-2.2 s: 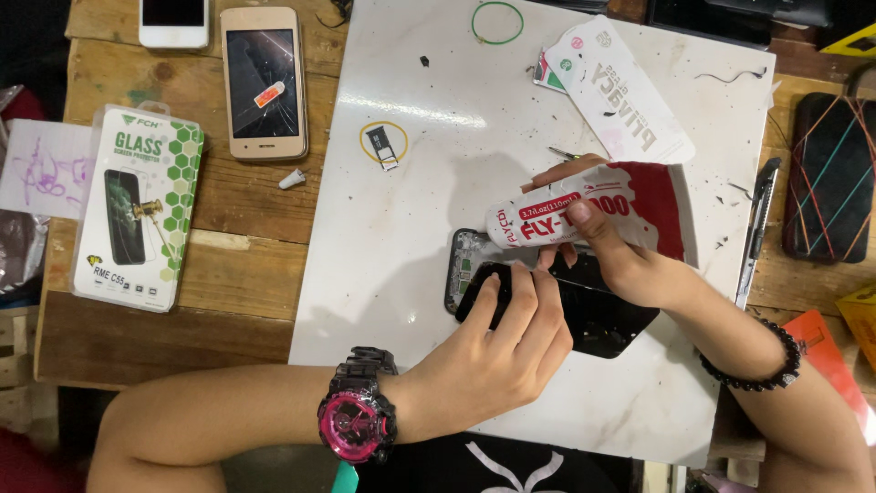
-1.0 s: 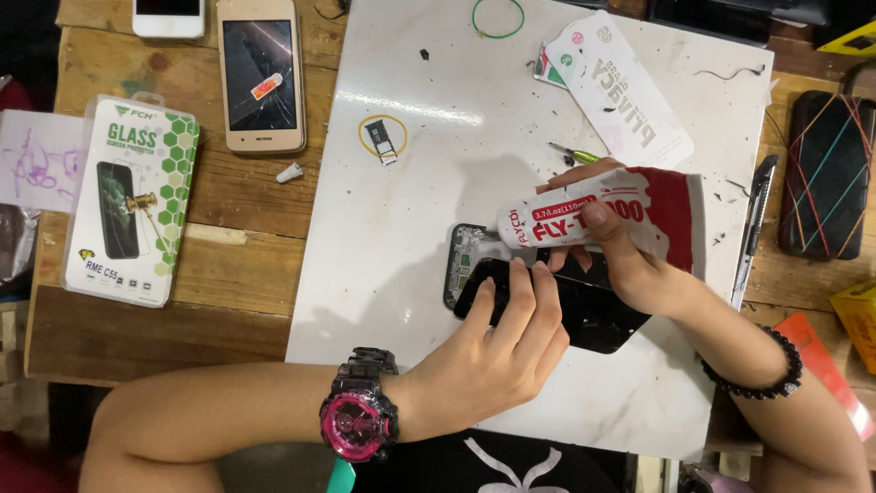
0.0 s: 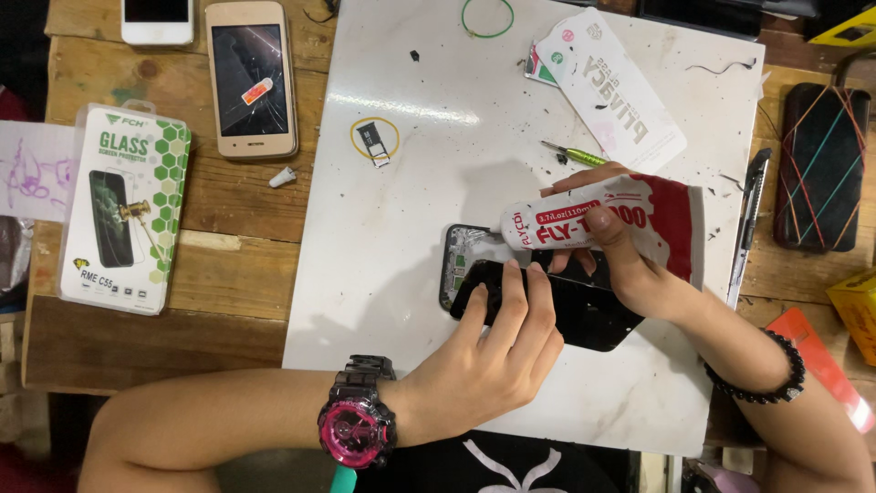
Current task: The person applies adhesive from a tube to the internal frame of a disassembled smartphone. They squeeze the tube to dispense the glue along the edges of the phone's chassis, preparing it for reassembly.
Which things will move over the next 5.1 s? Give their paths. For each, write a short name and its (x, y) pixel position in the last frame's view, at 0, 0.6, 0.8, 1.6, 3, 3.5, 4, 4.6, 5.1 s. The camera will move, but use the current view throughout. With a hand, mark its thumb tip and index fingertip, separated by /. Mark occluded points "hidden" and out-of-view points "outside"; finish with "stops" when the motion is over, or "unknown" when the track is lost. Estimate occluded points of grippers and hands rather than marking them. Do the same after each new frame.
red and white glue tube: (605, 222) (621, 224) (626, 225) (642, 230) outside (854, 142) (835, 183) (657, 242) (655, 243)
left hand: (536, 331)/(510, 313) (537, 331)/(512, 313) (536, 332)/(514, 311) (532, 329)/(510, 311) (516, 320)/(501, 312) (515, 318)/(499, 311) (522, 326)/(504, 314) stops
right hand: (597, 203)/(561, 194) (613, 208)/(575, 195) (617, 208)/(579, 198) (636, 211)/(600, 198) outside/(875, 133) (869, 114)/(854, 130) (832, 187)/(810, 165) (617, 240)/(609, 211) (614, 239)/(607, 212)

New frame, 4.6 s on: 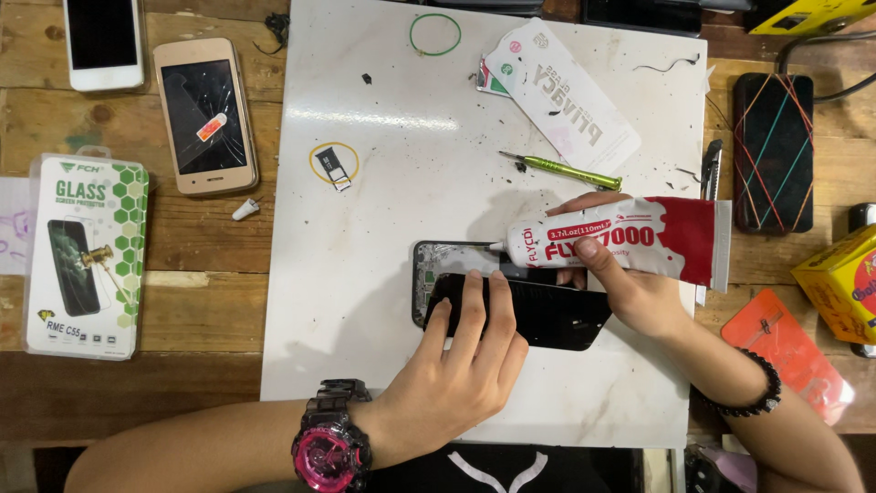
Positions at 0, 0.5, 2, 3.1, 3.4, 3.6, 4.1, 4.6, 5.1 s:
red and white glue tube: (619, 240) (617, 240) (629, 237) (635, 237) (635, 238) (635, 238) (641, 237) stops
right hand: (580, 241)/(571, 212) (577, 240)/(570, 214) (591, 233)/(583, 210) (593, 233)/(588, 209) (594, 234)/(589, 210) (595, 234)/(587, 213) (601, 234)/(593, 211) (606, 235)/(597, 212) (610, 232)/(599, 211)

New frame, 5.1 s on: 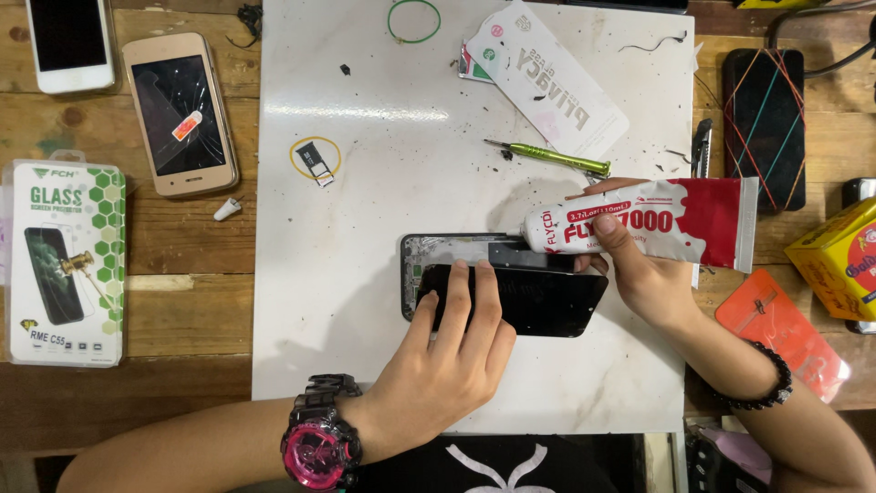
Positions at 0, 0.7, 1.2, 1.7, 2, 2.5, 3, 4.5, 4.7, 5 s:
red and white glue tube: (642, 222) (650, 224) (656, 227) (660, 227) (665, 228) (669, 229) (676, 230) (694, 232) stops
right hand: (603, 218)/(591, 197) (609, 218)/(603, 194) (618, 218)/(608, 197) (622, 219)/(614, 198) (623, 214)/(613, 195) (629, 218)/(620, 200) (637, 218)/(632, 199) (652, 215)/(647, 193) (657, 218)/(651, 197) (659, 219)/(653, 198)

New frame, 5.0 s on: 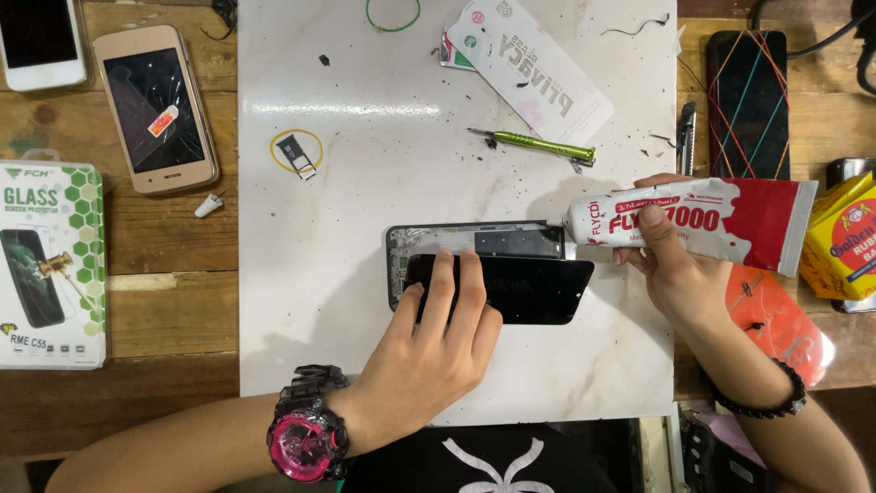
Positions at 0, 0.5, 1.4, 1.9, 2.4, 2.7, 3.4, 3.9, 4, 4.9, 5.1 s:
red and white glue tube: (690, 220) (699, 221) (682, 222) (675, 219) (688, 218) (702, 222) (712, 228) (774, 226) (795, 218) (860, 154) (790, 180)
black phone screen panel: (498, 289) (498, 288) (499, 289) (498, 287) (497, 285) (495, 284) (498, 283) (496, 276) (495, 273) (503, 264) (502, 262)
left hand: (468, 308)/(448, 309) (466, 307)/(447, 311) (466, 308)/(452, 306) (468, 309)/(451, 308) (466, 303)/(449, 304) (463, 302)/(446, 303) (464, 299)/(450, 300) (445, 306)/(460, 256) (447, 316)/(462, 237) (457, 321)/(464, 220) (460, 319)/(464, 218)
right hand: (649, 209)/(643, 188) (658, 208)/(651, 189) (642, 208)/(638, 189) (635, 205)/(629, 188) (650, 205)/(644, 188) (664, 206)/(660, 186) (674, 212)/(669, 194) (732, 203)/(734, 193) (756, 193)/(768, 188) (820, 129)/(835, 125) (766, 156)/(775, 152)

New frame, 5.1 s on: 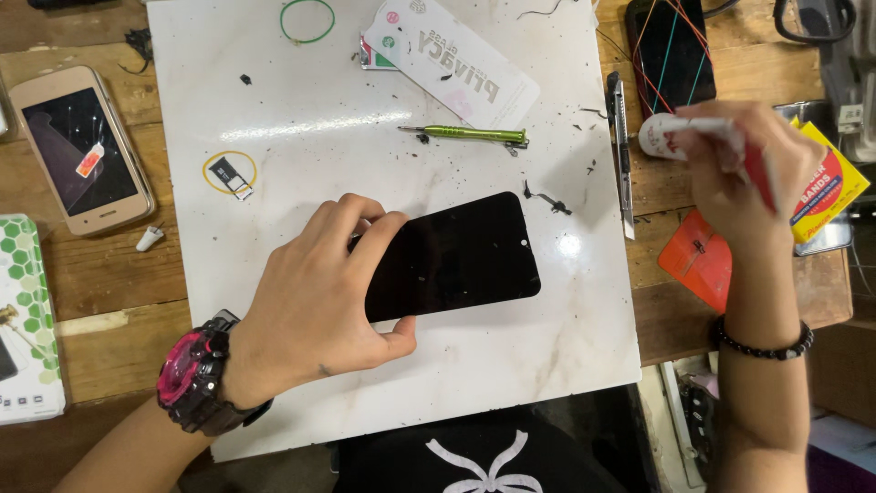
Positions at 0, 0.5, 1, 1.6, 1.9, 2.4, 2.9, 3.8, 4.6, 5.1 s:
red and white glue tube: (712, 144) (696, 252) (720, 166) (627, 170) (619, 175) (622, 179) (622, 184) (628, 194) (634, 200) (635, 205)
black phone screen panel: (441, 259) (440, 256) (435, 245) (438, 238) stops
right hand: (686, 124)/(694, 119) (669, 229)/(673, 210) (652, 157)/(633, 149) (566, 169)/(553, 166) (563, 172)/(548, 167) (566, 173)/(544, 172) (567, 174)/(541, 175) (574, 180)/(547, 186) (576, 188)/(549, 192) (572, 193)/(547, 197)

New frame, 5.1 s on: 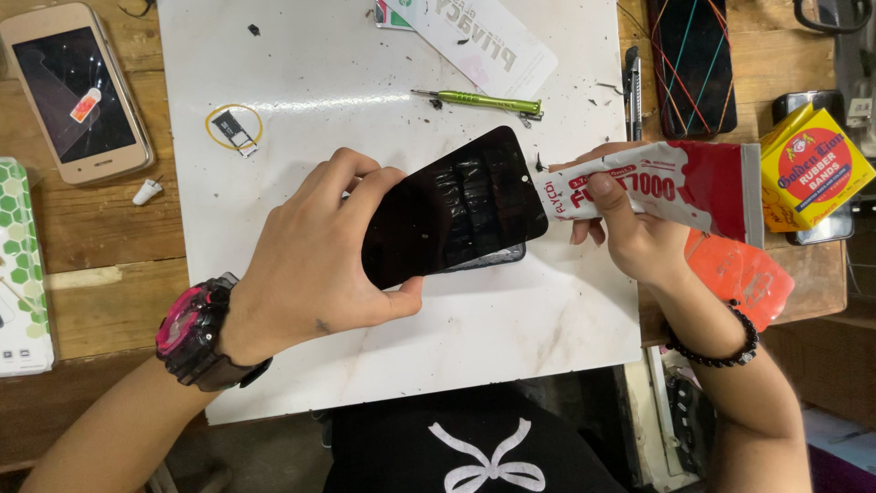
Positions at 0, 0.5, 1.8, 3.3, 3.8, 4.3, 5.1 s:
red and white glue tube: (657, 188) (654, 182) (709, 246) (341, 148) (329, 167) (320, 110) (282, 121)
black phone screen panel: (453, 210) (454, 211) (479, 243) (459, 232) (456, 234) (458, 234) (471, 237)
left hand: (413, 283)/(398, 181) (414, 284)/(398, 183) (422, 290)/(435, 201) (452, 249)/(431, 200) (454, 252)/(432, 201) stops
right hand: (593, 172)/(564, 177) (597, 167)/(574, 176) (703, 203)/(694, 189) (340, 193)/(336, 176) (332, 212)/(336, 194) (315, 174)/(319, 157) (303, 131)/(266, 115)

